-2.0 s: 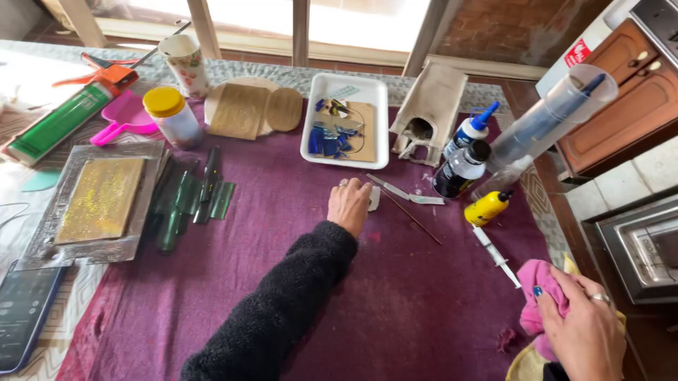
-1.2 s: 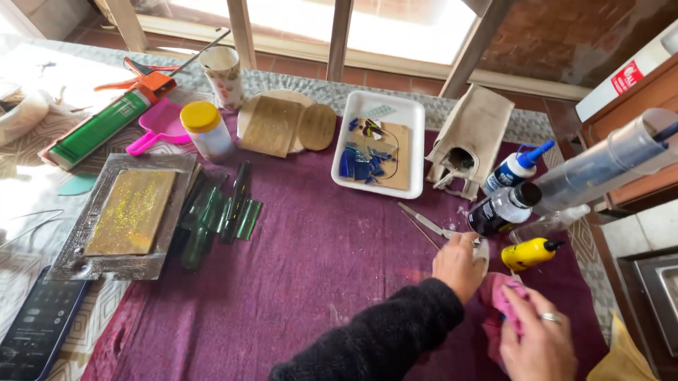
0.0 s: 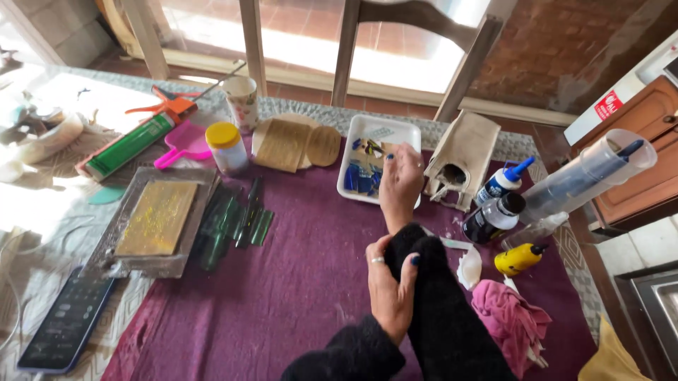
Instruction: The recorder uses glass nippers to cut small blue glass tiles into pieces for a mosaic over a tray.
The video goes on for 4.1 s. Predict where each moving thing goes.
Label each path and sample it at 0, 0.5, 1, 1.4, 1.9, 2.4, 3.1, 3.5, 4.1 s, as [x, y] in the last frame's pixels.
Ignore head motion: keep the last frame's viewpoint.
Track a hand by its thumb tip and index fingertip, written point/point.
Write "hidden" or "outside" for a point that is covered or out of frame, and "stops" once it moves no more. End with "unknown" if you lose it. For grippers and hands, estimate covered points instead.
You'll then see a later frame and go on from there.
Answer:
wooden board with oval outline: [369, 167] [369, 167] [377, 161] [385, 165] [414, 157] [409, 210] [341, 287] stops
left hand: [411, 257]/[390, 235] [349, 203]/[349, 183] [340, 185]/[341, 167] [340, 190]/[334, 171] [344, 193]/[339, 180] [308, 219]/[315, 200] [316, 300]/[308, 255] [355, 196]/[361, 184] [336, 185]/[337, 179]
right hand: [387, 161]/[397, 149] [405, 185]/[405, 177] [398, 187]/[406, 191] [410, 184]/[412, 177] [442, 167]/[440, 163] [441, 240]/[450, 214] [388, 262]/[387, 252] [390, 188]/[391, 180] [389, 182]/[387, 160]

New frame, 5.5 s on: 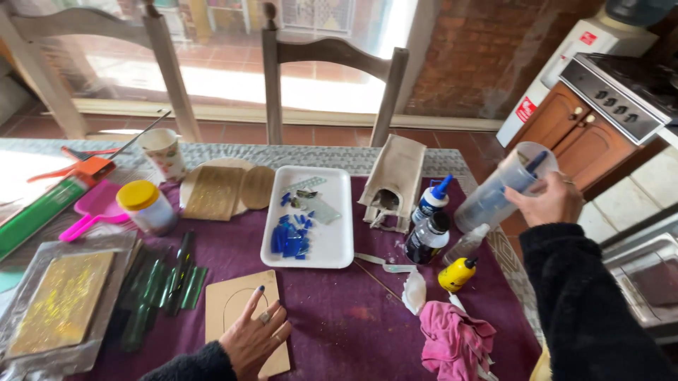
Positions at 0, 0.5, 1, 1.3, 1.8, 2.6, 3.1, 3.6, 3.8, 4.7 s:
wooden board with oval outline: [245, 321] [217, 322] [207, 341] stops
tall clear plastic container: [505, 188] [454, 246] [364, 345] outside outside outside [327, 372] [258, 310] [236, 291] [558, 321]
blue-handled glass nippers: [502, 193] [452, 248] [371, 337] outside outside outside [374, 369] [434, 287] [371, 315] [341, 339]
left hand: [273, 358]/[290, 317] outside/[260, 337] outside/[292, 313] [339, 377]/[275, 359] [344, 380]/[280, 365] outside/[306, 373] outside/[286, 339] [290, 332]/[245, 289] [283, 312]/[208, 271] outside/[487, 258]

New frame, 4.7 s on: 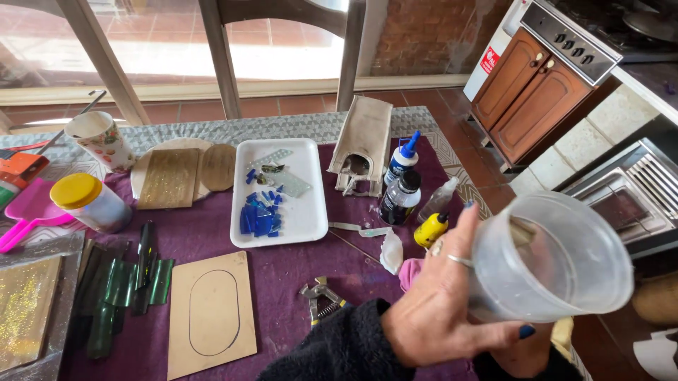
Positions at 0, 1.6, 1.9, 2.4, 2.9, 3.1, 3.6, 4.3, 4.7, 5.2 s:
white foam tray: [279, 192] [279, 192] [267, 186] [272, 231] [297, 344] [315, 353] [323, 298] [318, 302] [325, 308] [325, 308]
tall clear plastic container: [535, 262] [439, 160] stops
blue-handled glass nippers: [326, 307] [326, 307] [321, 308] [361, 309] [418, 300] [401, 294] [418, 296] [440, 290] [433, 295] [438, 307]
left hand: [515, 335]/[462, 208] [247, 316]/[216, 272] [277, 246]/[274, 244] [275, 293]/[274, 290] outside outside [233, 340]/[230, 336] outside/[260, 371] outside/[272, 378] outside/[256, 377]
right hand: [449, 321]/[511, 246] [369, 351]/[388, 307] [304, 376]/[334, 299] [373, 349]/[385, 294] [408, 347]/[405, 329] [391, 328]/[400, 309] [398, 331]/[413, 317] [429, 324]/[437, 303] [417, 331]/[432, 312] [440, 319]/[446, 312]

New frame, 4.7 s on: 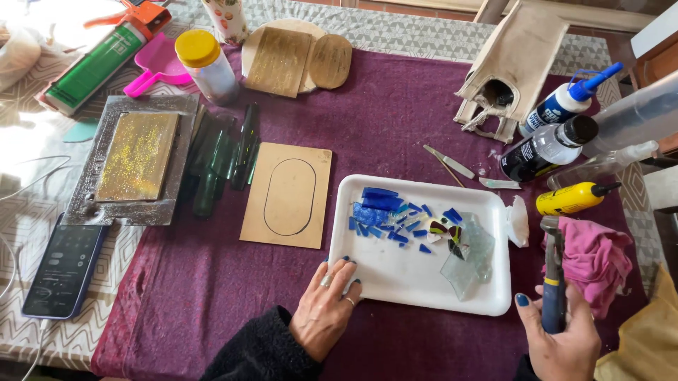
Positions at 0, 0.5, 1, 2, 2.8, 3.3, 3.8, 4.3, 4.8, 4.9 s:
blue-handled glass nippers: [553, 270] [559, 283] [534, 238] [469, 212] [463, 211] [444, 224] [440, 224] [431, 226] stops
small blue glass tile: hidden hidden hidden [381, 222] [363, 205] [365, 201] [366, 203] [368, 210] [372, 218] [372, 215]
left hand: [347, 303]/[357, 285] [328, 314]/[347, 279] [391, 230]/[397, 230] [381, 226]/[389, 205] [353, 205]/[359, 185] [352, 199]/[362, 192] [353, 199]/[362, 192] [360, 209]/[360, 196] [363, 215]/[367, 203] [364, 215]/[367, 204]
right hand: [525, 299]/[551, 287] [566, 298]/[581, 293] [546, 240]/[576, 229] [488, 225]/[501, 210] [480, 226]/[492, 210] [457, 237]/[473, 216] [449, 244]/[465, 216] [442, 244]/[459, 218] stops

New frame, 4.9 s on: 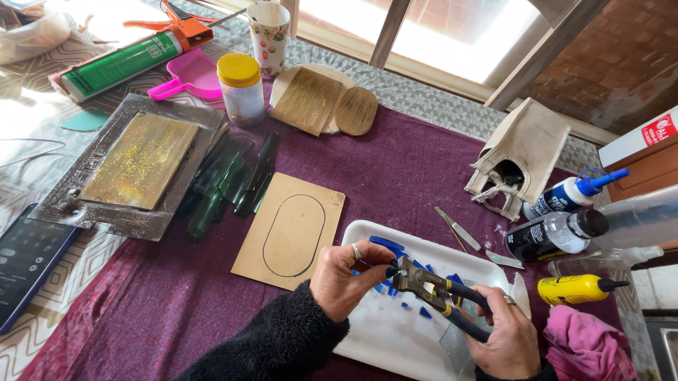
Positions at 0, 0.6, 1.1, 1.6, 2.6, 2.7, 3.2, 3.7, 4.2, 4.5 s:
small blue glass tile: [397, 272] [397, 272] [395, 273] [386, 268] [392, 272] [393, 272] [385, 260] [392, 265] stops
left hand: [389, 270]/[393, 259] [389, 272]/[394, 261] [386, 271]/[392, 260] [379, 264]/[381, 258] [385, 270]/[385, 265] [384, 271]/[385, 265] [377, 263]/[383, 248] [375, 263]/[378, 257] [381, 271]/[382, 260] [382, 271]/[383, 261]

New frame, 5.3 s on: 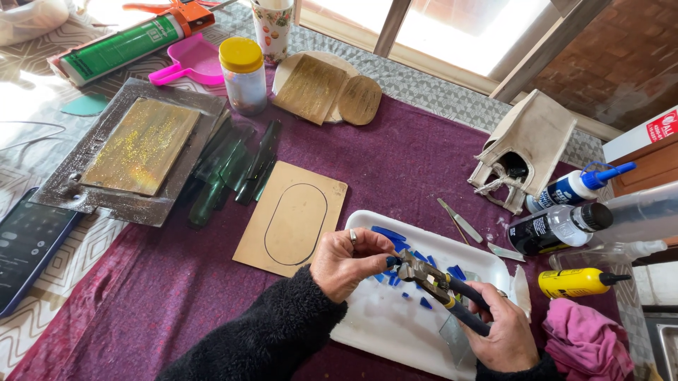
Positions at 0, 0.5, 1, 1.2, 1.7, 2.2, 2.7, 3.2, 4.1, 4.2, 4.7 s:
blue-handled glass nippers: [443, 286] [443, 289] [460, 279] [454, 281] [458, 275] outside outside outside hidden hidden hidden
small blue glass tile: [397, 261] [397, 263] [392, 255] [393, 256] [386, 242] [390, 252] [417, 292] [397, 303] [404, 286] [404, 286] hidden
beige fabric cover with round opening: [523, 148] [523, 148] [523, 148] [523, 148] [523, 148] [523, 148] [523, 148] [523, 148] [539, 142] [540, 143] [554, 138]
left hand: [387, 262]/[390, 251] [388, 261]/[389, 249] [381, 252]/[383, 242] [382, 254]/[385, 242] [378, 246]/[383, 235] [389, 254]/[395, 237] [413, 296]/[427, 285] [394, 303]/[408, 292] [526, 155]/[521, 153] [552, 132]/[554, 127] [602, 83]/[599, 83]
right hand: [455, 315]/[465, 288] [458, 314]/[465, 292] [473, 310]/[482, 289] [467, 311]/[479, 288] [469, 318]/[493, 287] outside outside outside [508, 246]/[508, 241] [510, 235]/[510, 228] [504, 202]/[509, 193]

